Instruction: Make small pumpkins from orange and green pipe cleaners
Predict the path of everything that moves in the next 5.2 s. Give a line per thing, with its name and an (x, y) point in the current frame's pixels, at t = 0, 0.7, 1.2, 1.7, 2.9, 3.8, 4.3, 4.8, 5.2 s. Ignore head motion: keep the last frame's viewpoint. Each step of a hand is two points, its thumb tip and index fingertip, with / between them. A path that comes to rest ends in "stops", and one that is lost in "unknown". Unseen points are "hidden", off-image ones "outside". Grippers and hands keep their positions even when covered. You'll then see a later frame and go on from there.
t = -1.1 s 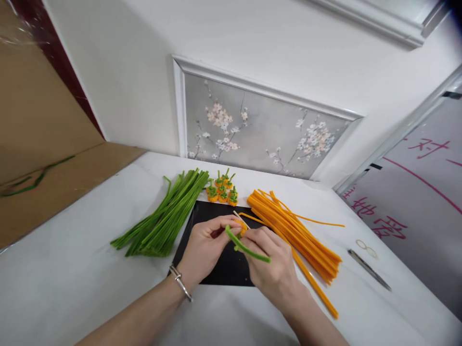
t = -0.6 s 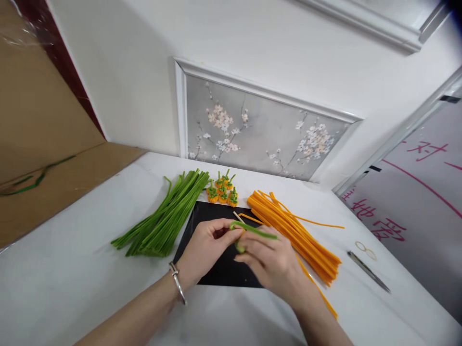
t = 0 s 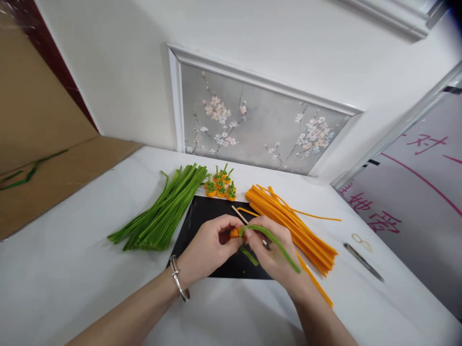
orange pipe-cleaner pumpkin with green stem: (237, 234) (239, 231) (241, 230) (242, 225) (245, 228) (247, 221) (244, 220) (245, 225) (245, 227)
left hand: (244, 239)/(249, 232) (243, 237)/(254, 223) (239, 238)/(246, 226) (243, 234)/(249, 222) (247, 230)/(249, 223) (248, 234)/(245, 207) (242, 229)/(242, 220) (242, 229)/(245, 215) (242, 228)/(245, 219)
right hand: (248, 231)/(244, 236) (251, 232)/(248, 227) (248, 232)/(242, 230) (248, 226)/(249, 227) (249, 219)/(245, 224) (254, 220)/(254, 217) (260, 223)/(255, 214) (250, 226)/(248, 217) (249, 227)/(246, 222)

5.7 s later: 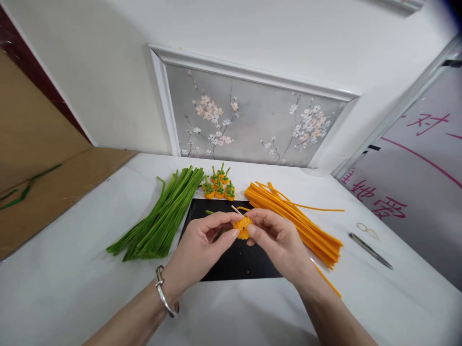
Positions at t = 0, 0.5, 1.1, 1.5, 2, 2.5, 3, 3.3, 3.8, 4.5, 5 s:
left hand: (240, 233)/(247, 220) (238, 236)/(247, 229) (233, 229)/(233, 209) (238, 232)/(243, 222) (240, 229)/(246, 230) (243, 229)/(243, 216) (243, 231)/(243, 223) (236, 228)/(239, 217) (242, 229)/(242, 223) (241, 228)/(242, 224) (239, 219)/(241, 221)

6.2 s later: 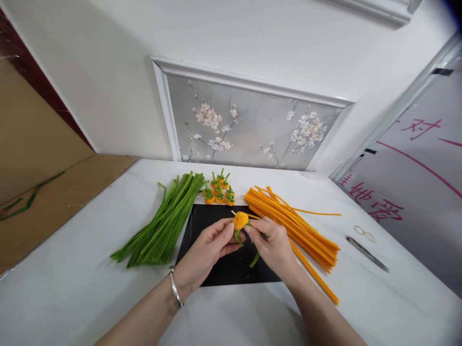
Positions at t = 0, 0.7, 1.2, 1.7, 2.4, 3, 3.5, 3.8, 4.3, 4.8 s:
orange pipe-cleaner pumpkin with green stem: (240, 221) (231, 232) (231, 228) (230, 227) (233, 235) (232, 238) (233, 239) (233, 238) (234, 241) (230, 244)
left hand: (235, 223)/(244, 224) (237, 232)/(238, 225) (230, 223)/(233, 221) (236, 229)/(238, 220) (236, 237)/(243, 226) (238, 240)/(248, 237) (244, 238)/(254, 237) (235, 241)/(241, 227) (233, 244)/(245, 228) (242, 246)/(250, 245)
right hand: (247, 227)/(244, 239) (243, 230)/(239, 231) (243, 228)/(239, 236) (242, 227)/(241, 234) (237, 242)/(238, 247) (239, 238)/(239, 248) (237, 234)/(239, 243) (239, 233)/(245, 250) (241, 241)/(240, 253) (244, 247)/(236, 252)

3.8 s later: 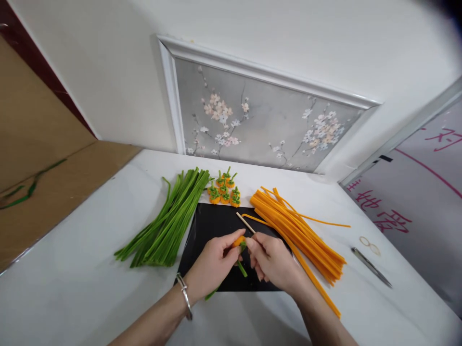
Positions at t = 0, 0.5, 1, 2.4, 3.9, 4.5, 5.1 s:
orange pipe-cleaner pumpkin with green stem: (240, 243) (241, 246) (236, 250) (236, 237) (239, 245) (241, 251) (243, 255)
left hand: (242, 247)/(247, 231) (240, 251)/(252, 234) (250, 255)/(257, 254) (243, 236)/(240, 229) (241, 235)/(244, 243) (241, 242)/(247, 244) (242, 245)/(252, 244)
right hand: (247, 239)/(252, 257) (248, 247)/(246, 259) (251, 254)/(242, 258) (249, 235)/(251, 249) (246, 250)/(243, 246) (244, 254)/(245, 247) (247, 245)/(251, 244)

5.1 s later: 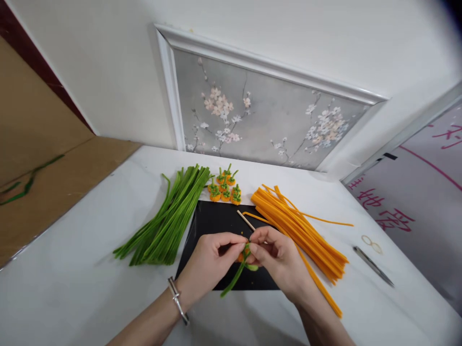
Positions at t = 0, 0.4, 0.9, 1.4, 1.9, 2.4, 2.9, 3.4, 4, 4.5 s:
orange pipe-cleaner pumpkin with green stem: (244, 254) (244, 254) (242, 257) (244, 257) (242, 258) (242, 244) (244, 252) (242, 249) (245, 252) (243, 244)
left hand: (243, 244)/(253, 243) (244, 246)/(256, 258) (248, 245)/(253, 251) (248, 244)/(254, 243) (249, 248)/(255, 253) (239, 240)/(251, 236) (242, 246)/(252, 255) (245, 247)/(249, 237) (250, 241)/(250, 242) (247, 236)/(242, 238)
right hand: (248, 244)/(252, 243) (246, 251)/(251, 252) (249, 254)/(244, 254) (256, 251)/(243, 254) (255, 254)/(242, 257) (253, 241)/(252, 247) (251, 249)/(243, 257) (257, 239)/(251, 241) (253, 239)/(252, 248) (256, 256)/(255, 260)

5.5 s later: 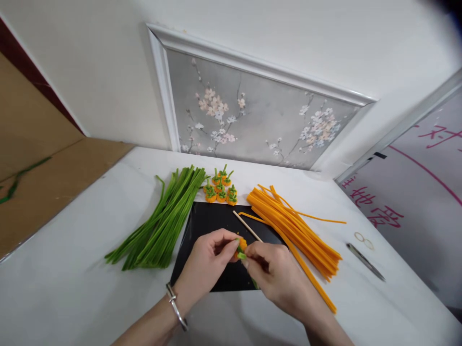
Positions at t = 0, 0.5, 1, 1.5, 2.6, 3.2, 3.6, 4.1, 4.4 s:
orange pipe-cleaner pumpkin with green stem: (240, 249) (239, 240) (236, 240) (241, 239) (241, 265) (242, 246) (240, 247) (241, 244) (241, 241)
left hand: (241, 242)/(244, 244) (238, 239)/(237, 241) (236, 235)/(233, 237) (236, 240)/(238, 245) (248, 255)/(241, 257) (240, 245)/(245, 253) (243, 242)/(240, 245) (243, 241)/(242, 243) (243, 237)/(240, 240)
right hand: (248, 259)/(249, 271) (251, 249)/(238, 251) (235, 276)/(220, 271) (245, 251)/(242, 258) (249, 254)/(238, 263) (246, 248)/(245, 260) (252, 247)/(243, 248) (247, 243)/(248, 255) (250, 241)/(244, 249)

